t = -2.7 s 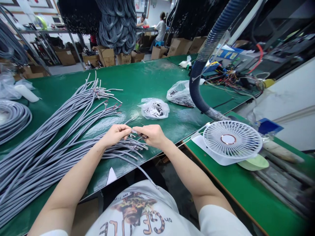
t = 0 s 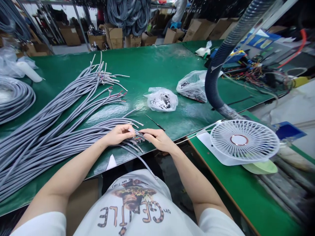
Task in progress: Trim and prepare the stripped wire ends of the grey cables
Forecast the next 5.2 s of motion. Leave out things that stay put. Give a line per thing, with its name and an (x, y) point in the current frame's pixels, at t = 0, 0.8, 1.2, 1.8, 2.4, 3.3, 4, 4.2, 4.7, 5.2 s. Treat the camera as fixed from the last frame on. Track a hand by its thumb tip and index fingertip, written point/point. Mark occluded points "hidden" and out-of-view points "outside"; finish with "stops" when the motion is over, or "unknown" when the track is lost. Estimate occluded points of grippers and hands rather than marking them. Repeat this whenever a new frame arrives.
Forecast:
small black wire snips: (143, 134) (138, 137) (137, 138) (140, 129) (183, 98) (142, 119) (143, 116) (143, 115) (142, 116) (137, 118)
grey cable with stripped end: (134, 133) (133, 135) (133, 135) (133, 131) (132, 136) (127, 122) stops
left hand: (135, 134)/(133, 136) (135, 134)/(133, 137) (135, 135)/(133, 137) (138, 135)/(133, 137) (135, 140)/(134, 138) (130, 125)/(130, 126) (129, 123)/(125, 122) (128, 122)/(124, 121) stops
right hand: (144, 135)/(138, 134) (138, 139)/(136, 142) (136, 140)/(135, 144) (132, 131)/(136, 133) (178, 94)/(174, 101) (131, 122)/(132, 124) (131, 119)/(130, 121) (131, 119)/(131, 121) (132, 119)/(132, 122) (130, 119)/(132, 123)

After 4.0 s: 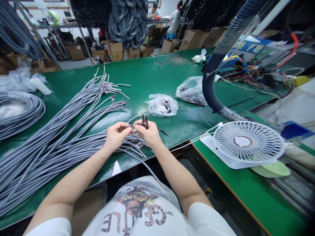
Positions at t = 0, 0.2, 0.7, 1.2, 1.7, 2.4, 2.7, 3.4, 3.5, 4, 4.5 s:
small black wire snips: (145, 122) (145, 121) (144, 122) (139, 123) (139, 122) (137, 121) (137, 121) (141, 133) (141, 133) (141, 135) (140, 138)
grey cable with stripped end: (130, 126) (130, 126) (131, 126) (129, 127) (130, 127) (129, 129) (130, 129) (131, 131) (131, 131) (132, 132) (133, 136)
left hand: (133, 128)/(129, 128) (132, 127)/(128, 127) (132, 128)/(129, 127) (130, 127)/(129, 127) (130, 129)/(128, 133) (130, 133)/(133, 121) (131, 132)/(132, 129) (133, 133)/(134, 129) (133, 134)/(134, 129) (132, 135)/(135, 130) (134, 133)/(134, 135)
right hand: (134, 125)/(133, 127) (134, 125)/(134, 126) (135, 124)/(135, 127) (133, 125)/(135, 129) (132, 125)/(133, 128) (130, 125)/(133, 126) (132, 124)/(133, 127) (137, 134)/(134, 130) (138, 135)/(134, 131) (136, 136)/(134, 134) (136, 139)/(134, 140)

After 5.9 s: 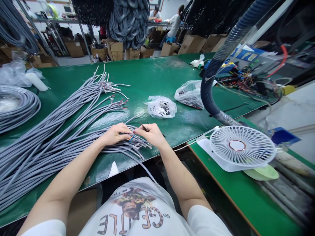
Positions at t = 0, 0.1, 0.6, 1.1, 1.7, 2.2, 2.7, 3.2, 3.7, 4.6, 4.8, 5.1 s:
small black wire snips: (145, 128) (144, 127) (145, 127) (145, 123) (137, 126) (150, 131) (166, 123) (174, 129) (167, 125) stops
thin black-handled pick tool: (163, 135) (163, 135) (163, 135) (163, 135) (163, 135) (163, 135) (163, 135) (163, 135) (165, 121) (148, 114) (149, 114) (146, 119)
grey cable with stripped end: (131, 134) (131, 133) (132, 129) (132, 128) (127, 127) (130, 130) (103, 89) hidden hidden hidden hidden hidden
grey cable with stripped end: hidden hidden hidden hidden hidden hidden (130, 120) (127, 124) (142, 123) (140, 120) (141, 121) (142, 124)
left hand: (131, 137)/(133, 135) (131, 137)/(134, 134) (131, 133)/(134, 131) (132, 133)/(133, 133) (127, 133)/(125, 138) (129, 134)/(128, 137) (110, 97)/(105, 88) (125, 125)/(122, 124) (141, 124)/(141, 126) (141, 122)/(143, 122) (142, 123)/(144, 123) (142, 126)/(144, 125)
right hand: (135, 129)/(137, 136) (135, 129)/(136, 135) (135, 128)/(135, 129) (134, 124)/(135, 126) (128, 130)/(125, 130) (147, 129)/(147, 132) (163, 124)/(164, 121) (157, 128)/(154, 127) (162, 126)/(158, 126) (151, 128)/(146, 123) (151, 128)/(145, 123) (150, 131)/(144, 128)

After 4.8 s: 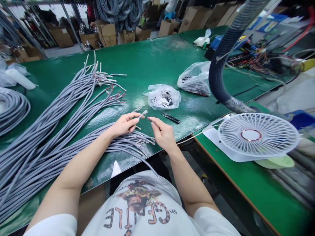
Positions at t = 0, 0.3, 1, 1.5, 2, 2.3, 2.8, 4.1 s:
thin black-handled pick tool: (149, 119) (145, 125) (148, 125) (143, 132) (147, 128) (146, 127) (146, 128) (143, 122)
grey cable with stripped end: (141, 116) (142, 119) (143, 120) (143, 121) (143, 121) (143, 121) (143, 121) (146, 121)
left hand: (141, 119)/(144, 118) (142, 122)/(145, 120) (141, 123)/(145, 120) (141, 123)/(144, 121) (141, 124)/(144, 121) (142, 124)/(144, 122) (142, 124)/(144, 121) (140, 127)/(144, 123)
right hand: (153, 123)/(146, 118) (151, 128)/(144, 124) (154, 128)/(148, 125) (149, 134)/(143, 133) (153, 132)/(148, 129) (152, 131)/(147, 129) (152, 131)/(146, 129) (150, 125)/(147, 126)

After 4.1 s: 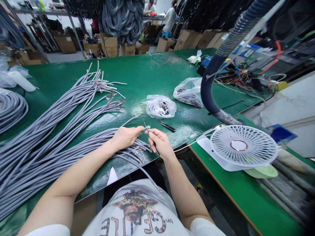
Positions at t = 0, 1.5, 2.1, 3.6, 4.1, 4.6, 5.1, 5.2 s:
thin black-handled pick tool: (147, 130) (146, 131) (146, 127) (156, 124) (152, 128) (150, 133) (152, 123) (158, 117)
grey cable with stripped end: (144, 128) (140, 125) (140, 127) (142, 130) (141, 135) (140, 135) (139, 128) (139, 128)
left hand: (139, 133)/(142, 130) (138, 129)/(141, 123) (138, 130)/(141, 120) (139, 133)/(141, 118) (138, 137)/(143, 121) (139, 138)/(143, 124) (138, 131)/(140, 118) (138, 131)/(140, 118)
right hand: (149, 132)/(146, 133) (148, 135)/(142, 133) (147, 129)/(142, 129) (149, 127)/(149, 122) (144, 132)/(147, 136) (148, 136)/(147, 139) (142, 126)/(141, 128) (145, 124)/(143, 123)

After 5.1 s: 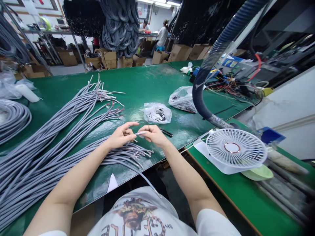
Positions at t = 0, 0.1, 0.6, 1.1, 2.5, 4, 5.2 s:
small black wire snips: (167, 132) (167, 132) (167, 132) (167, 132) (162, 129) (156, 140) (152, 146)
thin black-handled pick tool: (150, 129) (155, 123) (149, 131) (148, 125) (146, 134) stops
grey cable with stripped end: (138, 134) (138, 133) (139, 140) (136, 130) (134, 125) (143, 139) (144, 146)
left hand: (137, 136)/(138, 125) (137, 136)/(138, 124) (137, 142)/(142, 129) (137, 132)/(135, 119) (134, 127)/(132, 126) (144, 140)/(143, 142) (144, 147)/(141, 151)
right hand: (141, 132)/(139, 134) (143, 130)/(141, 129) (144, 139)/(146, 141) (139, 127)/(136, 124) (161, 132)/(159, 128) (149, 143)/(148, 146) (152, 148)/(147, 148)

